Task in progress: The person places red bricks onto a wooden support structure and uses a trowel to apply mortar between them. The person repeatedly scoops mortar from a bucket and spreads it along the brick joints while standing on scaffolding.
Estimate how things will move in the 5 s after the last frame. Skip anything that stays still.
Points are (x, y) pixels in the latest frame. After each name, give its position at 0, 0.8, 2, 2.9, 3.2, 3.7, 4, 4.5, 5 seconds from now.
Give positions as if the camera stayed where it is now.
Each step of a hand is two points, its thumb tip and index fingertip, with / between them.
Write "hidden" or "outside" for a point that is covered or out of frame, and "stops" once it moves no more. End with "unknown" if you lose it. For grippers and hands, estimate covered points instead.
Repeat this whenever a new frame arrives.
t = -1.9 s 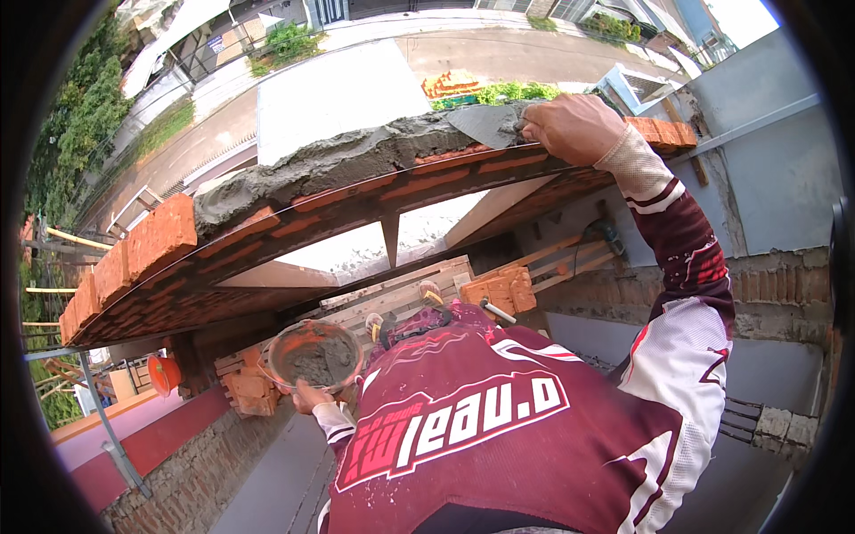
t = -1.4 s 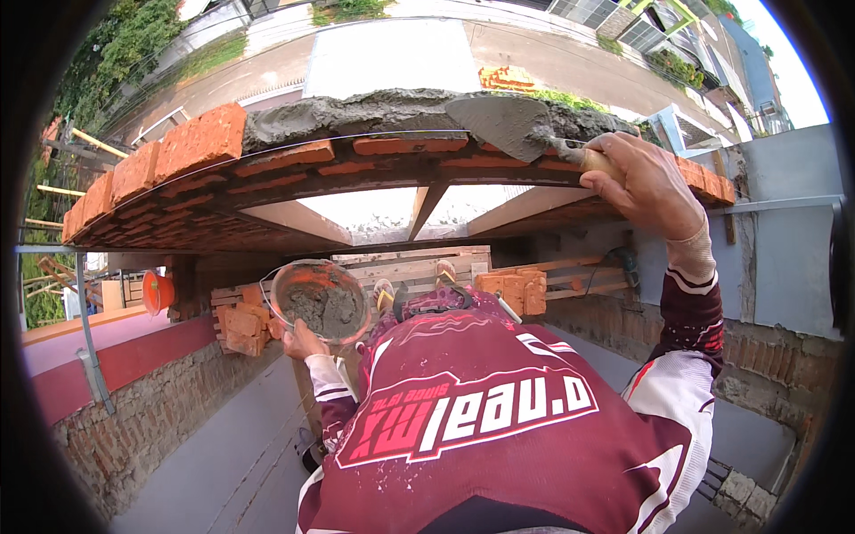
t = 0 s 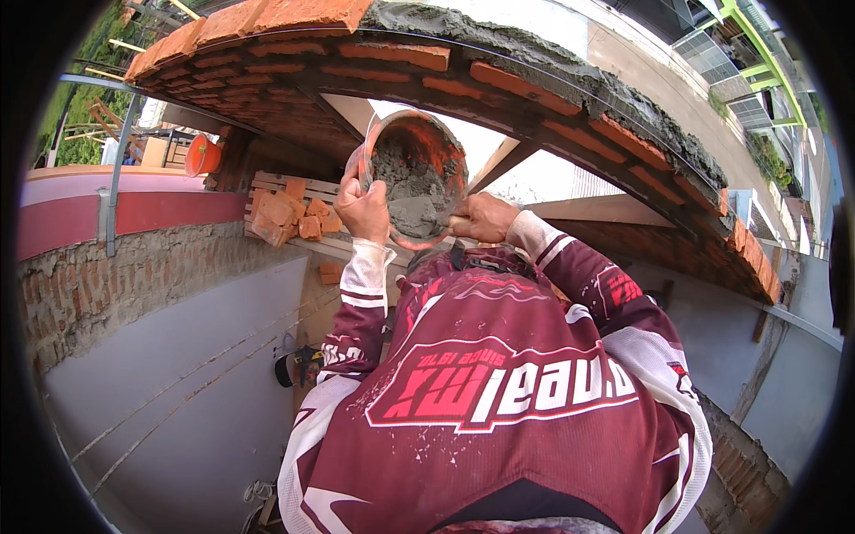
orange mortar bucket: (413, 179) (368, 224) (369, 219) (366, 222) (366, 222) (364, 214) (354, 212) (364, 189) (366, 188)
wooden-handled steel trowel: (434, 219) (716, 142) (739, 193) (735, 175) (669, 106) (566, 74) (627, 222) (641, 178) (436, 134)
left hand: (372, 184)/(369, 194) (336, 237)/(333, 232) (335, 233)/(333, 238) (334, 238)/(334, 242) (335, 236)/(335, 240) (332, 230)/(330, 230) (323, 223)/(323, 224) (332, 200)/(330, 206) (331, 200)/(326, 205)
right hand: (450, 228)/(459, 226) (732, 183)/(731, 174) (753, 210)/(749, 215) (744, 192)/(743, 194) (675, 136)/(677, 134) (588, 145)/(597, 123) (619, 259)/(619, 250) (631, 196)/(622, 199) (433, 171)/(446, 165)

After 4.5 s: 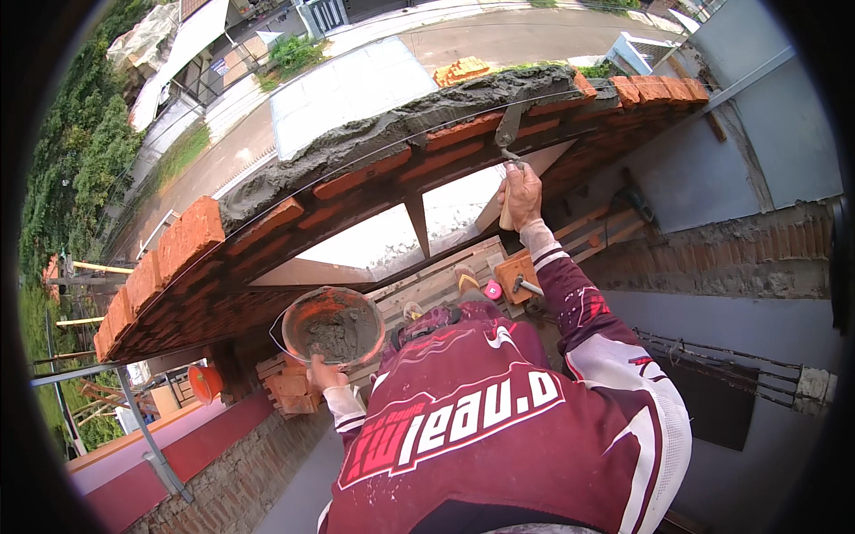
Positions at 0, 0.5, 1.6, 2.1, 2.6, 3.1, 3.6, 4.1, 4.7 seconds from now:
orange mortar bucket: (333, 328) (333, 327) (325, 306) (344, 300) (372, 283) (397, 274) (454, 273) (544, 217) (559, 218)
wooden-handled steel trowel: (505, 143) (341, 255) (355, 320) (361, 320) (387, 295) (429, 263) (477, 274) (534, 244) (564, 247)
left hand: (317, 354)/(319, 359) (316, 355)/(316, 360) (305, 334)/(302, 347) (321, 320)/(313, 337) (341, 303)/(334, 314) (362, 281)/(356, 284) (425, 272)/(415, 273) (514, 206)/(499, 205) (532, 201)/(519, 199)
right hand: (510, 164)/(507, 172) (360, 283)/(367, 270) (379, 318)/(377, 309) (388, 318)/(390, 315) (411, 303)/(417, 300) (449, 293)/(451, 290) (475, 304)/(479, 297) (544, 272)/(545, 260) (565, 267)/(572, 254)

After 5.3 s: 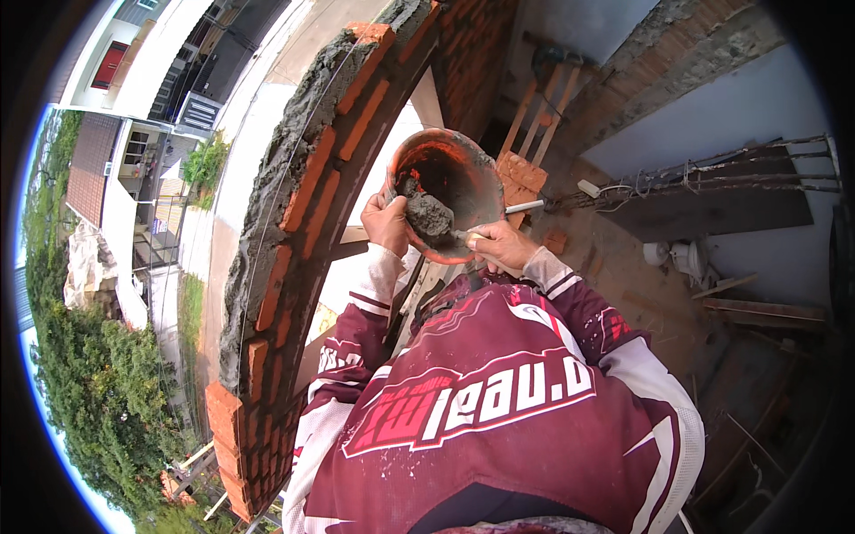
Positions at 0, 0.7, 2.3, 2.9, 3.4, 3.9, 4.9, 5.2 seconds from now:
orange mortar bucket: (446, 194) (421, 259) (431, 210) (436, 171) (435, 175) (454, 181) (440, 171) (433, 146)
wooden-handled steel trowel: (446, 227) (437, 11) (464, 186) (438, 199) (466, 157) (459, 175) (447, 210) (493, 158)
left hand: (402, 198)/(388, 208) (396, 289)/(395, 291) (398, 230)/(393, 221) (396, 175)/(389, 154) (418, 177)/(415, 183) (423, 199)/(404, 208) (391, 174)/(385, 185) (405, 156)/(391, 176)
right hand: (470, 243)/(472, 253) (433, 18)/(435, 24) (497, 195)/(493, 179) (458, 200)/(464, 193) (477, 181)/(483, 172) (467, 239)/(468, 233) (459, 225)/(463, 226) (502, 182)/(508, 161)

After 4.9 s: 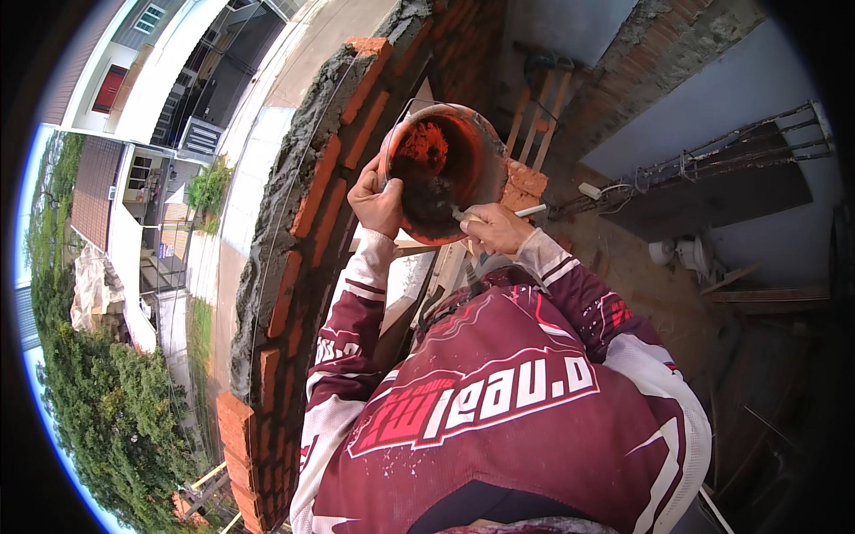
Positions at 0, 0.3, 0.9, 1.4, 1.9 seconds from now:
orange mortar bucket: (442, 174) (434, 149) (451, 184) (444, 230) (425, 271)
wooden-handled steel trowel: (452, 212) (493, 160) (460, 211) (455, 32) outside
left hand: (396, 178)/(390, 189) (408, 160)/(396, 179) (407, 186)/(406, 185) (416, 253)/(417, 254) (408, 303)/(411, 303)
right hand: (464, 225)/(469, 227) (503, 181)/(507, 162) (477, 216)/(480, 231) (456, 46)/(462, 54) outside/(426, 5)

